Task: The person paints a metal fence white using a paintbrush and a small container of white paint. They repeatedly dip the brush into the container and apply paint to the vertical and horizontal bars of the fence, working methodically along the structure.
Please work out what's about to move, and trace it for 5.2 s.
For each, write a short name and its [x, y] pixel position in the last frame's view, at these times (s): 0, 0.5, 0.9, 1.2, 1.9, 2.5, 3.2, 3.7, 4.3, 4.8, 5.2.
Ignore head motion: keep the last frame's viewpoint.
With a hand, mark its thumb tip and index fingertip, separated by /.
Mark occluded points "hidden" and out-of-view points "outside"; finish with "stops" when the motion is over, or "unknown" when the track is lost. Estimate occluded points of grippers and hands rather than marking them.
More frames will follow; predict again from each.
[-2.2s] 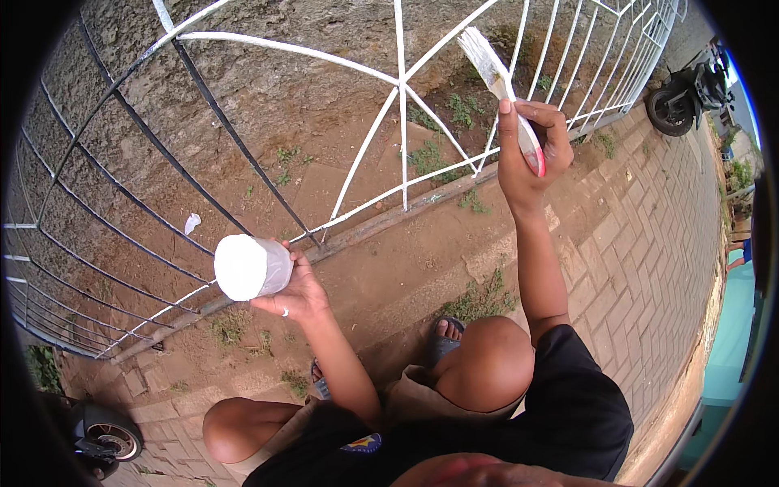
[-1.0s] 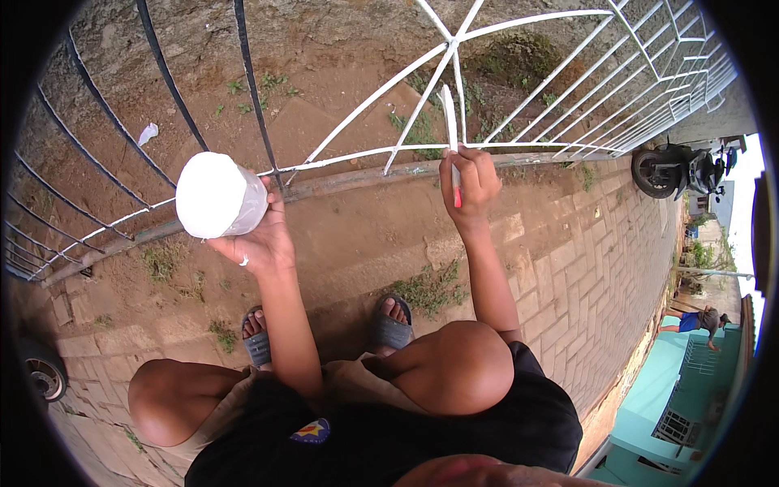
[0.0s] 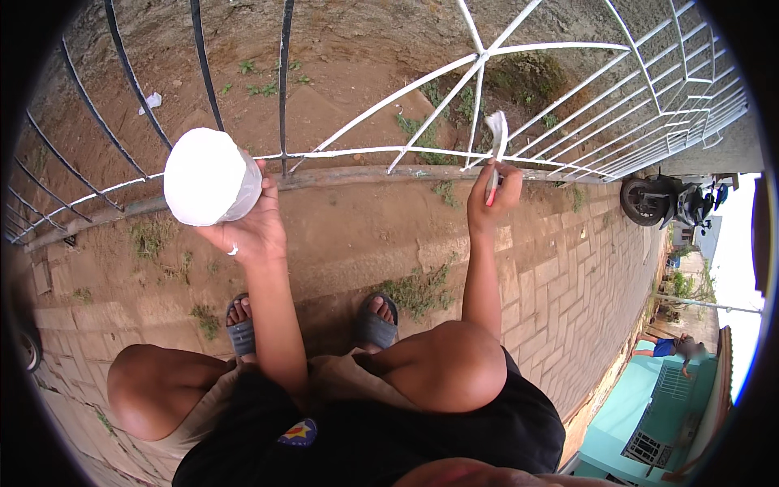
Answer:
paintbrush with red-tipped handle: [497, 156] [449, 161] [487, 160] [485, 161] [507, 179] [501, 181] [486, 180] [442, 175] [466, 176] [474, 171] [551, 160]
left hand: [182, 210]/[212, 159] [186, 209]/[214, 158] [186, 207]/[215, 158] [186, 207]/[215, 158] [187, 210]/[214, 158] [189, 206]/[221, 155] [184, 208]/[214, 157] [178, 209]/[209, 158] [179, 210]/[208, 161] [178, 216]/[210, 159] [202, 196]/[227, 148]
right hand: [475, 165]/[480, 167] [457, 172]/[461, 174] [473, 173]/[477, 176] [474, 175]/[479, 180] [483, 181]/[486, 182] [479, 184]/[484, 187] [472, 184]/[475, 188] [450, 180]/[455, 184] [460, 180]/[464, 185] [468, 182]/[471, 187] [546, 166]/[549, 173]

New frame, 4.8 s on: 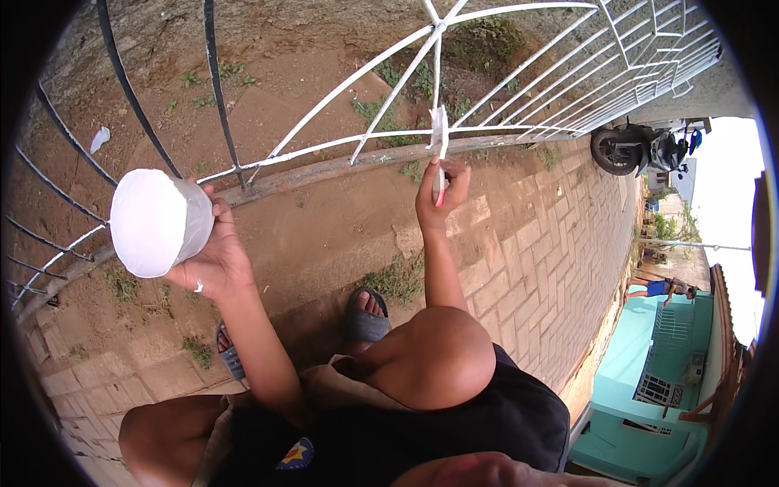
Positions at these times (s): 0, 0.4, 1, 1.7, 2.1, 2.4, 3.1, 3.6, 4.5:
paintbrush with red-tipped handle: [442, 150] [522, 127] [657, 104] hidden hidden hidden hidden hidden hidden
plastic cup of white paint: [159, 223] [170, 209] [166, 184] [127, 200] [70, 184] [68, 215] [28, 255] [27, 248] [57, 260]
left hand: [143, 263]/[163, 193] [161, 237]/[177, 177] [149, 231]/[169, 151] [127, 238]/[142, 155] [58, 237]/[98, 136] [54, 264]/[94, 168] unknown
right hand: [437, 162]/[441, 166] [518, 134]/[522, 141] [656, 104]/[652, 110] unknown

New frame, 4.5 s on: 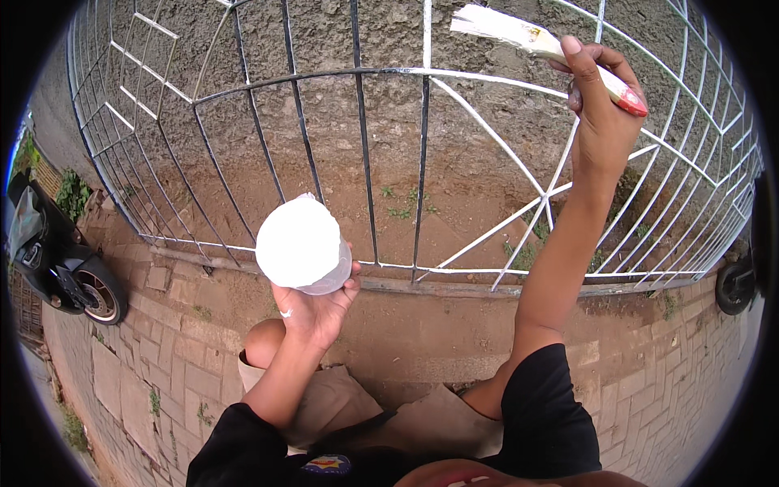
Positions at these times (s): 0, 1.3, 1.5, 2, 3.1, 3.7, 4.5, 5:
paintbrush with red-tipped handle: [550, 49] [401, 289] [399, 282] [443, 246] [481, 206] [453, 207] [509, 174] [514, 162]
plastic cup of white paint: [303, 246] [386, 278] [388, 278] [394, 271] [387, 269] [360, 255] [397, 234] [396, 240]
left hand: [273, 252]/[322, 231] [338, 269]/[383, 254] [339, 268]/[384, 254] [338, 262]/[389, 255] [334, 264]/[382, 256] [324, 257]/[376, 249] [363, 235]/[402, 226] [355, 243]/[390, 235]
right hand: [563, 44]/[570, 48] [404, 293]/[391, 273] [402, 290]/[391, 270] [441, 271]/[427, 242] [496, 229]/[508, 198] [471, 231]/[473, 197] [505, 195]/[513, 182] [522, 166]/[534, 162]

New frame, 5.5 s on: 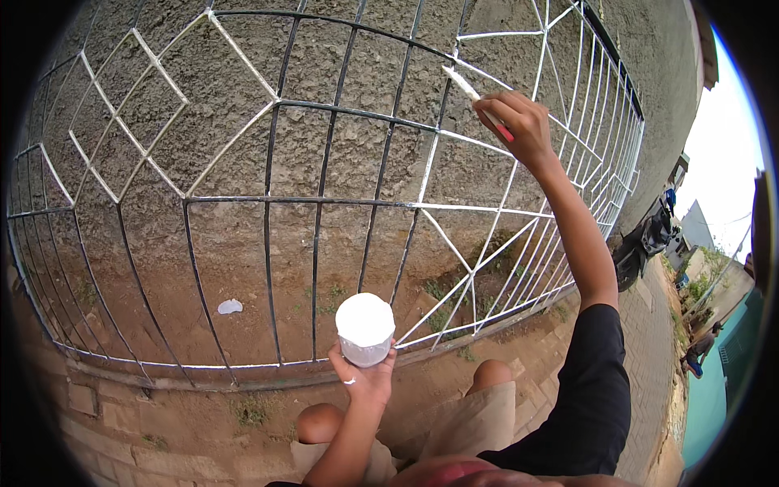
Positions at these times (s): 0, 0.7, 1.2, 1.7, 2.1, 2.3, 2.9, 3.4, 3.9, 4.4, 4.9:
paintbrush with red-tipped handle: [476, 100] [476, 101] [477, 102] [479, 99] [493, 106] [473, 113] [468, 121] [481, 92] [476, 98] [465, 93] [485, 95]
plastic cup of white paint: [365, 329] [352, 336] [350, 338] [351, 340] [349, 344] [346, 344] [349, 339] stops
left hand: [334, 341]/[359, 325] [321, 349]/[349, 330] [317, 349]/[347, 330] [316, 350]/[349, 331] [313, 353]/[349, 330] [309, 352]/[347, 330] [311, 350]/[351, 329] [316, 352]/[352, 330] stops
right hand: [484, 114]/[485, 108] [486, 115]/[487, 109] [484, 113]/[486, 110] [486, 111]/[486, 106] [490, 114]/[491, 111] [480, 119]/[482, 116] [474, 128]/[475, 124] [485, 90]/[488, 86] [474, 98]/[478, 96] [466, 93]/[471, 89] [486, 101]/[489, 96]

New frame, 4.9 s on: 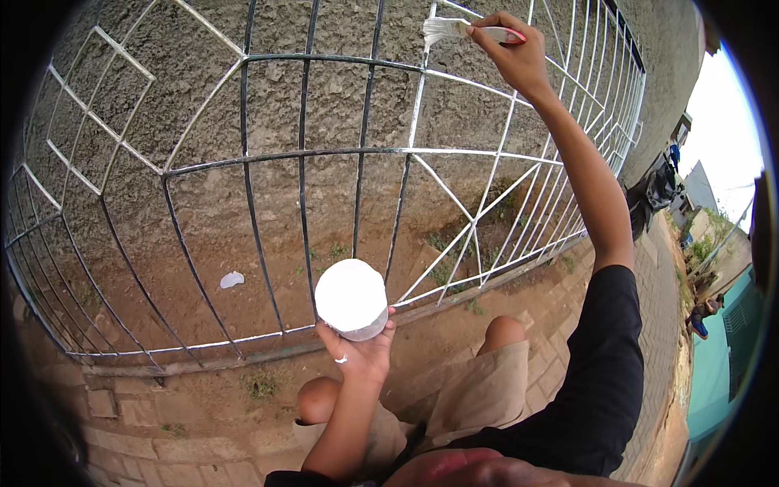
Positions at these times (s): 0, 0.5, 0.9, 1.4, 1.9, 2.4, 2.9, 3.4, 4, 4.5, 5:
paintbrush with red-tipped handle: [472, 30] [473, 43] [476, 47] [446, 34] [447, 47] [480, 4] [447, 104] [466, 101] [458, 60] [451, 41] [477, 120]
right hand: [474, 36]/[477, 32] [477, 46]/[476, 45] [473, 51]/[476, 47] [442, 37]/[448, 30] [453, 51]/[455, 46] [480, 18]/[480, 11] [459, 111]/[464, 106] [465, 111]/[468, 109] [472, 58]/[470, 51] [461, 45]/[459, 35] [479, 117]/[480, 117]

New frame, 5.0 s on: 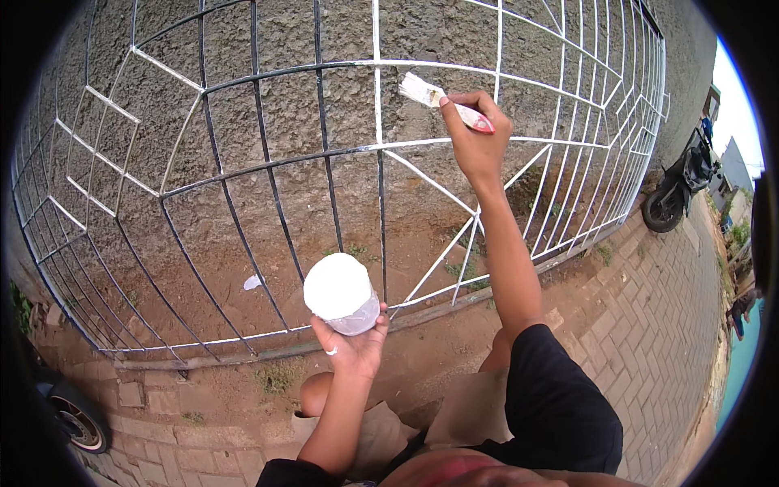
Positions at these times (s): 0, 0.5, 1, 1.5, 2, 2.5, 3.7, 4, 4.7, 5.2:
paintbrush with red-tipped handle: [446, 102] [471, 134] [496, 139] [497, 117] [453, 114] [398, 116] [435, 111] [425, 123] [447, 150] [415, 174]
plastic cup of white paint: [341, 293] [321, 290] [320, 280] [317, 286] [300, 301] [298, 321] [250, 351] [261, 338] [309, 308] [317, 300]
left hand: [306, 307]/[346, 284] [311, 296]/[334, 277] [319, 289]/[329, 266] [298, 302]/[326, 273] [274, 322]/[308, 289] [278, 332]/[310, 303] [235, 363]/[262, 331] [243, 352]/[272, 320] [286, 326]/[326, 294] [300, 314]/[335, 286]
right hand: [446, 98]/[451, 98] [473, 127]/[471, 124] [496, 136]/[491, 134] [492, 115]/[493, 115] [448, 115]/[454, 116] [408, 109]/[416, 114] [424, 113]/[431, 117] [414, 130]/[421, 133] [444, 152]/[452, 152] [406, 190]/[414, 185]

